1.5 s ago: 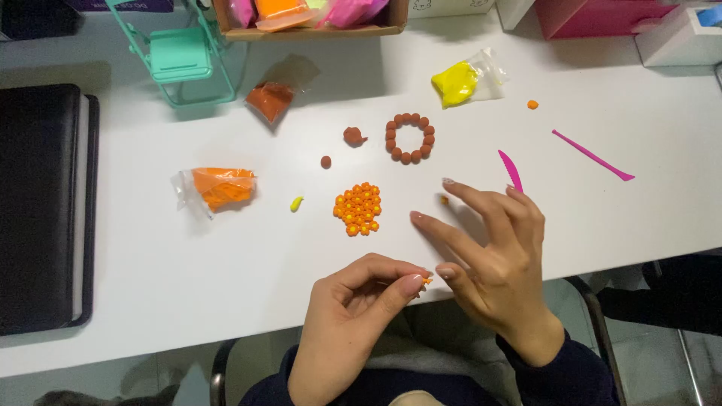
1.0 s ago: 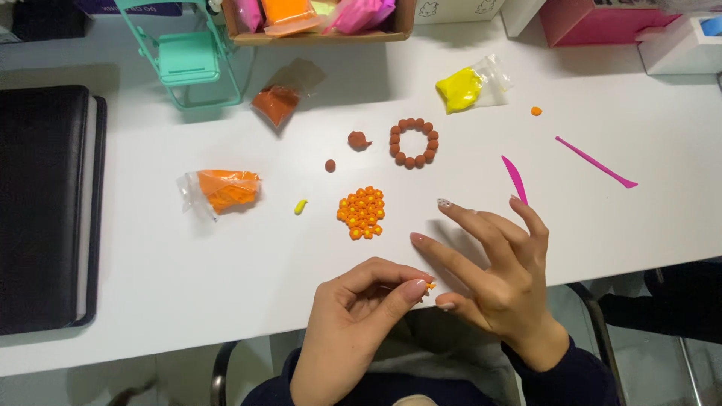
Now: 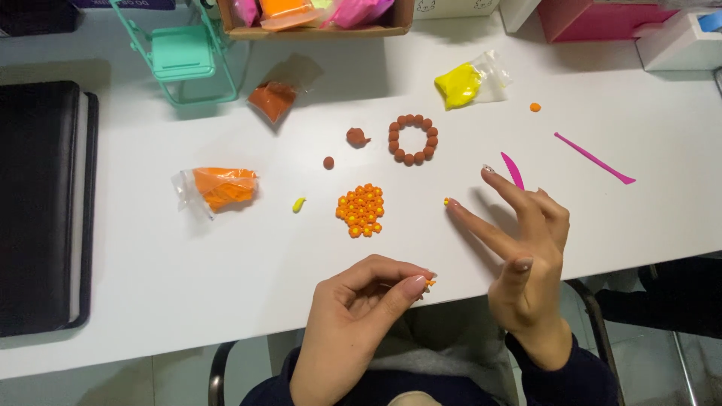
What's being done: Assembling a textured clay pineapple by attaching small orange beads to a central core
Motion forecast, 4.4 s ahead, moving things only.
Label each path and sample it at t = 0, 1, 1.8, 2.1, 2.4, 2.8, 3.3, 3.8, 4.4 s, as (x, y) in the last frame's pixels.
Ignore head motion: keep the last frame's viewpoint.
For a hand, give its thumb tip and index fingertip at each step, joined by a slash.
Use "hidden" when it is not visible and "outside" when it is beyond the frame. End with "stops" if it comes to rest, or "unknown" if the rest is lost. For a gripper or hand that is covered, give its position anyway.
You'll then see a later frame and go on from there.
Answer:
small orange clay flower bead: (447, 203) hidden (434, 244) (434, 243) (433, 245) (437, 242) hidden hidden (438, 242)
right hand: (524, 265)/(451, 208) (497, 278)/(448, 208) (437, 246)/(441, 238) (436, 253)/(442, 236) (433, 256)/(436, 241) (438, 244)/(445, 235) stops

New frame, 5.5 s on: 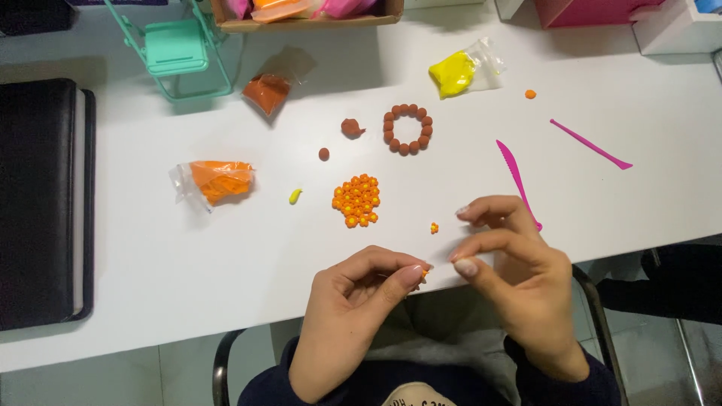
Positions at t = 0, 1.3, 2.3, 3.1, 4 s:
small orange clay flower bead: (434, 228) (434, 228) (434, 228) (436, 226) (439, 192)
right hand: (459, 259)/(456, 259) (476, 257)/(450, 190) (542, 220)/(450, 207) (515, 230)/(434, 223) (445, 184)/(453, 184)

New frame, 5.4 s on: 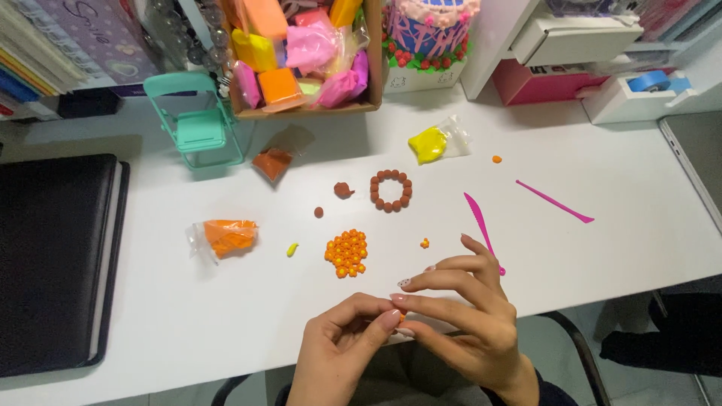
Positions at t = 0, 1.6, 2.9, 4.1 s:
small orange clay lump: (400, 319) hidden (405, 257) (417, 276)
right hand: (402, 319)/(397, 301) (430, 271)/(430, 265) (412, 257)/(411, 249) (432, 277)/(441, 244)

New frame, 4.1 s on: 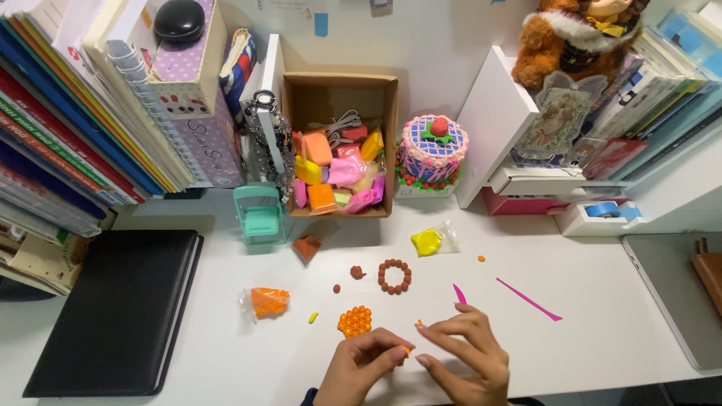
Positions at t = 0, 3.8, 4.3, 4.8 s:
small orange clay lump: (407, 351) hidden hidden (388, 298)
left hand: (405, 351)/(411, 351) outside (370, 285)/(380, 281) (383, 297)/(395, 285)
right hand: (416, 352)/(423, 328) (410, 347)/(415, 284) (419, 295)/(424, 259) (399, 310)/(401, 280)

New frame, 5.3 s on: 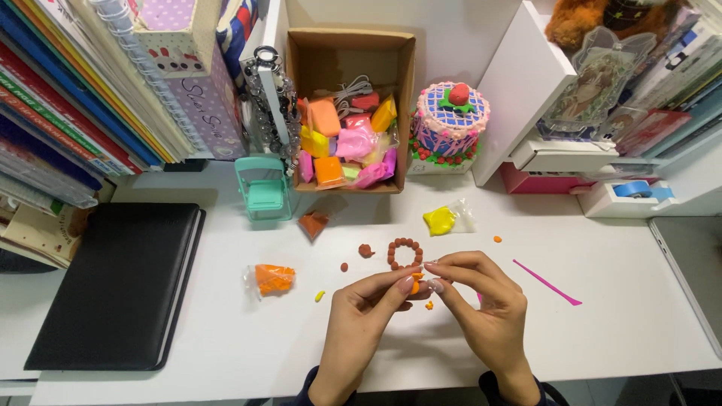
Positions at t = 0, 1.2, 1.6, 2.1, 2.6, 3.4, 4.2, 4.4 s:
left hand: (410, 283)/(421, 268) (401, 293)/(410, 292) (334, 271)/(340, 265) (329, 272)/(337, 269) (409, 313)/(412, 303) (408, 286)/(403, 275) (416, 300)/(424, 283) (419, 296)/(425, 284)
right hand: (433, 282)/(429, 265) (485, 277)/(448, 279) (458, 311)/(440, 285) (458, 313)/(442, 288) (507, 307)/(453, 281) (477, 309)/(428, 301) (507, 326)/(437, 291) (502, 338)/(435, 292)

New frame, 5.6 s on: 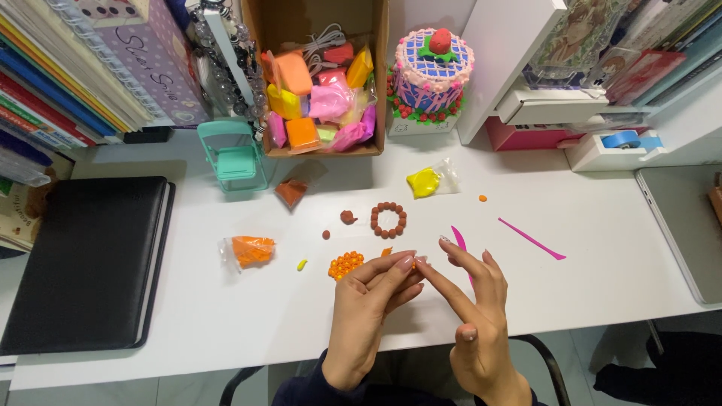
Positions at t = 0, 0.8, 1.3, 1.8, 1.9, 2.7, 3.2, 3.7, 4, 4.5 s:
small orange clay flower bead: (414, 265) (420, 254) (427, 238) (424, 234) (424, 235) (416, 234) (404, 226) (392, 219) (365, 219) (338, 238)
pink plastic clay knife: (466, 257) (466, 257) (466, 257) (466, 257) (466, 257) (466, 257) (466, 257) (466, 257) (462, 235) (465, 198)
left hand: (407, 262)/(415, 252) (394, 236)/(419, 236) (414, 236)/(419, 220) (423, 239)/(417, 219) (424, 239)/(418, 220) (414, 239)/(405, 215) (401, 225)/(404, 214) (384, 214)/(395, 207) (356, 221)/(365, 204) (346, 250)/(345, 228)
right hand: (471, 332)/(419, 265) (421, 270)/(426, 246) (422, 242)/(430, 229) (425, 240)/(427, 229) (423, 242)/(427, 229) (415, 236)/(418, 228) (479, 222)/(484, 201) (459, 261)/(457, 243) (468, 245)/(461, 229) (465, 206)/(457, 187)

